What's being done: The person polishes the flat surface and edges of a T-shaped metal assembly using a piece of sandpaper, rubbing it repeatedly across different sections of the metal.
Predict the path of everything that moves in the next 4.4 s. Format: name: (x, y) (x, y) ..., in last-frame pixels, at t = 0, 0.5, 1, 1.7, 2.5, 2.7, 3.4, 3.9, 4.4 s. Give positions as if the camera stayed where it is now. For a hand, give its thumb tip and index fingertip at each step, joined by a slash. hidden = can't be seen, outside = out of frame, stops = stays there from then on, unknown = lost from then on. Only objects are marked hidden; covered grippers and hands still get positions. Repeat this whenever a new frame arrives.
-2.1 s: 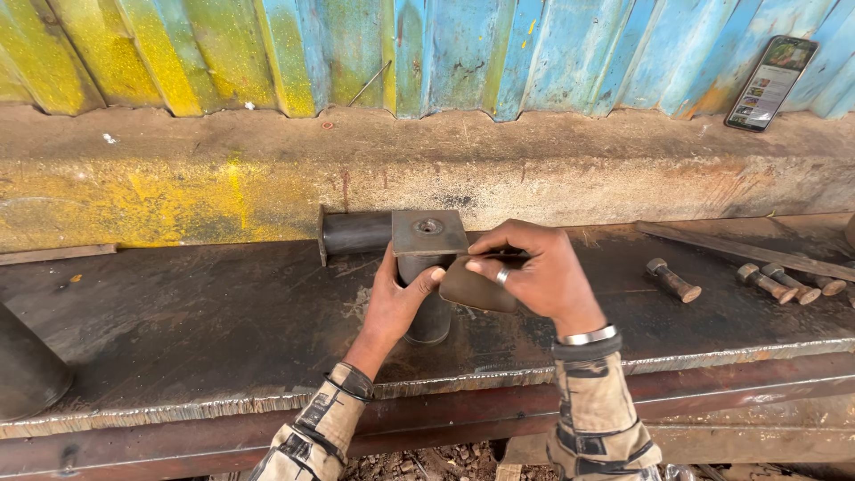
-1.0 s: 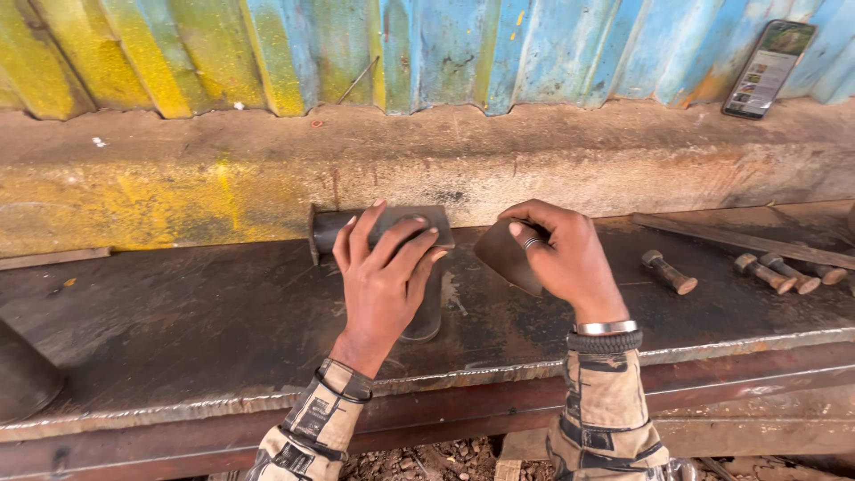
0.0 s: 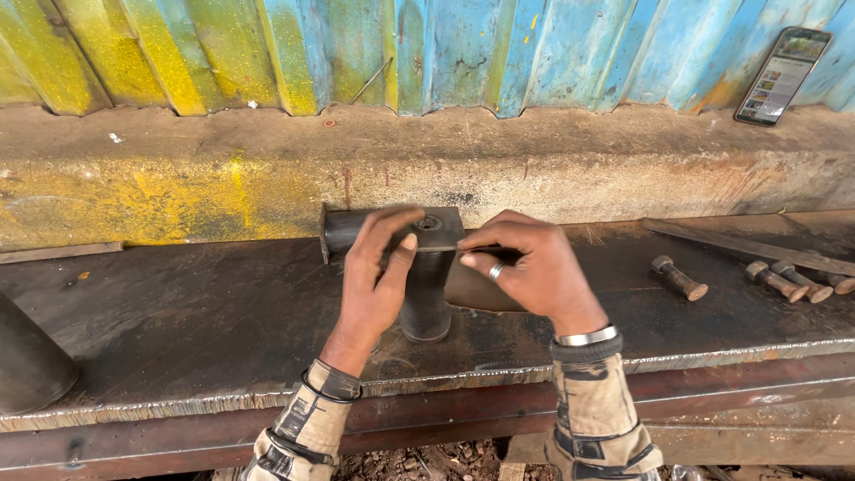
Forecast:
brown piece of sandpaper: (477, 286) (451, 283) (447, 285) (433, 285) (426, 288) (439, 290) (418, 292) (424, 293) (426, 289)
steel pipe with square plate (T-shaped assembly): (429, 266) (414, 267) (413, 270) stops
left hand: (409, 240)/(418, 215) (395, 238)/(389, 200) (397, 241)/(389, 205) (392, 240)/(387, 203) (394, 245)/(392, 208) (392, 247)/(389, 209) (359, 415)/(359, 382) (428, 454)/(418, 430) outside/(425, 470)
right hand: (467, 262)/(465, 244) (454, 257)/(452, 236) (450, 259)/(449, 241) (437, 260)/(441, 243) (431, 262)/(448, 248) (443, 267)/(445, 249) (426, 261)/(442, 251) (431, 260)/(446, 250) (434, 259)/(446, 248)

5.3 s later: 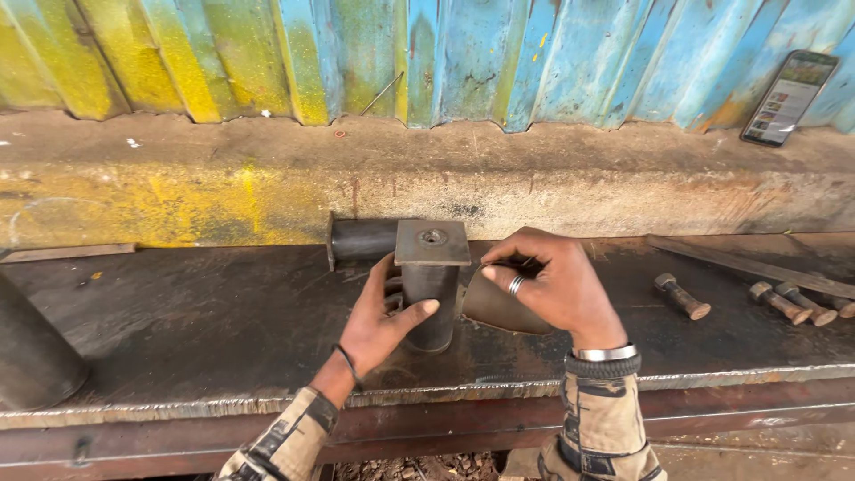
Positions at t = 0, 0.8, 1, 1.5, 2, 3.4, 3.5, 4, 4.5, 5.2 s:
brown piece of sandpaper: (501, 302) (449, 289) (448, 290) (448, 285) (453, 287) (475, 291) (488, 275) (552, 254) (456, 294) (444, 296)
left hand: (434, 306)/(398, 250) (448, 310)/(421, 251) (448, 310)/(419, 252) (451, 307)/(420, 252) (451, 308)/(420, 252) (455, 312)/(418, 248) (455, 313)/(426, 252) (450, 309)/(423, 252) (447, 311)/(420, 251) (434, 327)/(393, 284)
right hand: (490, 275)/(488, 260) (459, 268)/(464, 247) (461, 271)/(460, 250) (463, 263)/(465, 250) (465, 251)/(468, 246) (485, 250)/(485, 245) (504, 233)/(503, 229) (584, 231)/(582, 214) (461, 271)/(463, 251) (456, 270)/(452, 256)

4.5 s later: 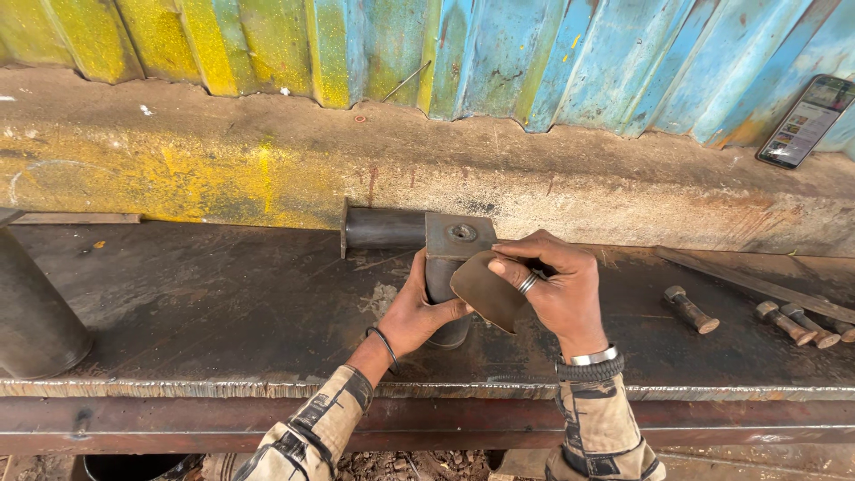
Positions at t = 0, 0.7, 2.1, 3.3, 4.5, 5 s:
brown piece of sandpaper: (488, 290) (474, 291) (505, 300) (483, 298) (471, 290) (485, 290)
left hand: (474, 307)/(446, 243) (459, 321)/(416, 274) (483, 286)/(444, 229) (476, 287)/(442, 229) stops
right hand: (495, 268)/(499, 247) (489, 266)/(486, 252) (495, 261)/(497, 246) (474, 257)/(473, 244) (464, 253)/(469, 244) (480, 252)/(483, 246)

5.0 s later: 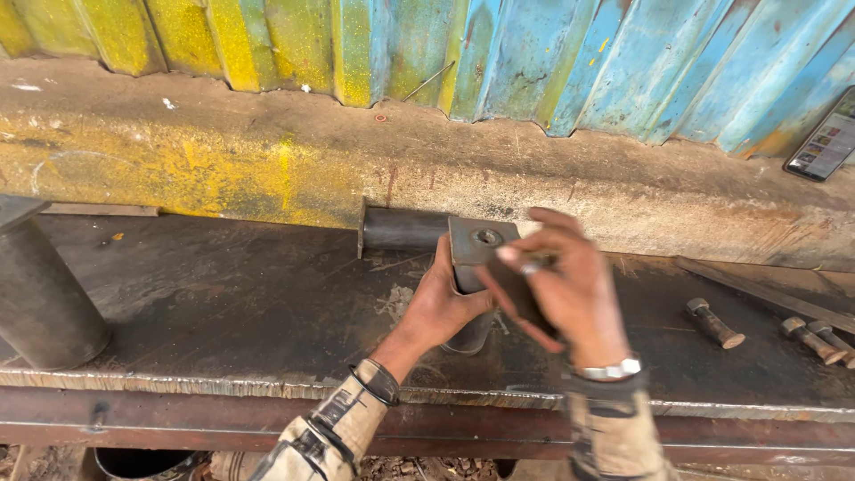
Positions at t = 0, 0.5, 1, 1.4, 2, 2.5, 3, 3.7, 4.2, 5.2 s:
brown piece of sandpaper: (516, 297) (553, 289) (594, 295) (532, 298) (507, 293) (485, 311) (502, 307) (549, 315) (578, 305) (603, 298)
left hand: (504, 298)/(477, 229) (507, 295)/(475, 232) (509, 294)/(474, 231) (505, 293)/(477, 233) (501, 292)/(473, 232) (504, 299)/(474, 235) (503, 295)/(474, 232) (502, 296)/(469, 234) (483, 303)/(451, 237) (519, 311)/(499, 250)
right hand: (511, 258)/(515, 251) (543, 259)/(545, 246) (608, 246)/(609, 237) (532, 250)/(535, 243) (497, 253)/(506, 242) (487, 261)/(496, 257) (507, 255)/(515, 255) (556, 264)/(563, 260) (593, 254)/(599, 257) (624, 244)/(626, 236)

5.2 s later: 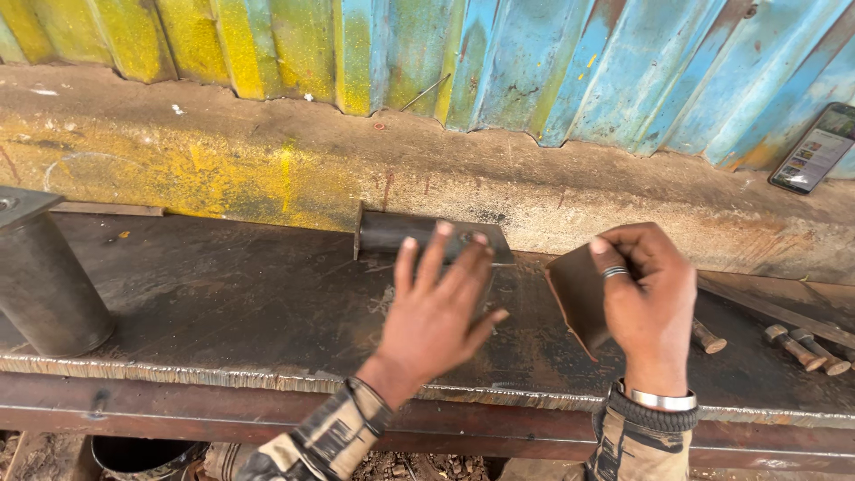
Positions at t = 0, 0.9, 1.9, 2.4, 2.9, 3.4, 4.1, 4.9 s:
brown piece of sandpaper: (580, 297) (580, 295) (458, 299) (459, 297) (459, 299) (455, 302) (449, 302) (459, 312)
steel pipe with square plate (T-shaped assembly): (469, 279) (466, 277) (447, 273) (456, 271) (456, 272) (460, 268) (458, 272) (464, 275)
left hand: (501, 308)/(483, 250) (504, 273)/(485, 251) (436, 234)/(416, 202) (449, 236)/(467, 229) stops
right hand: (599, 245)/(602, 239) (601, 241)/(607, 240) (471, 275)/(475, 260) (474, 271)/(478, 256) (472, 270)/(476, 257) (464, 272)/(476, 260) (462, 274)/(469, 261) (465, 281)/(506, 261)

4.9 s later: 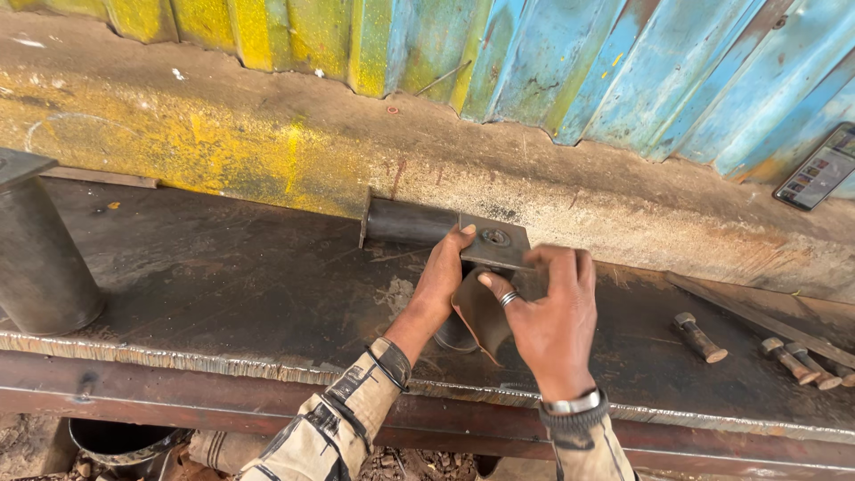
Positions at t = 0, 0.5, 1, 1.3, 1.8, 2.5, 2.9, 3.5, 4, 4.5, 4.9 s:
brown piece of sandpaper: (481, 311) (477, 307) (476, 299) (476, 298) (475, 303) (482, 301) (484, 301) (478, 304) (488, 325) (457, 335) (493, 298)
left hand: (467, 230)/(482, 222) (466, 229)/(481, 227) (467, 227)/(485, 226) (465, 228)/(483, 227) (462, 228)/(482, 222) (466, 229)/(485, 227) (463, 229)/(481, 225) (459, 228)/(480, 233) (458, 227)/(485, 242) (441, 228)/(480, 235) (458, 205)/(465, 211)
right hand: (488, 280)/(533, 261) (489, 282)/(502, 284) (493, 272)/(507, 270) (489, 273)/(500, 248) (489, 270)/(495, 252) (496, 272)/(499, 250) (493, 271)/(496, 250) (479, 270)/(496, 238) (475, 286)/(490, 279) (455, 319)/(457, 307) (507, 267)/(519, 252)

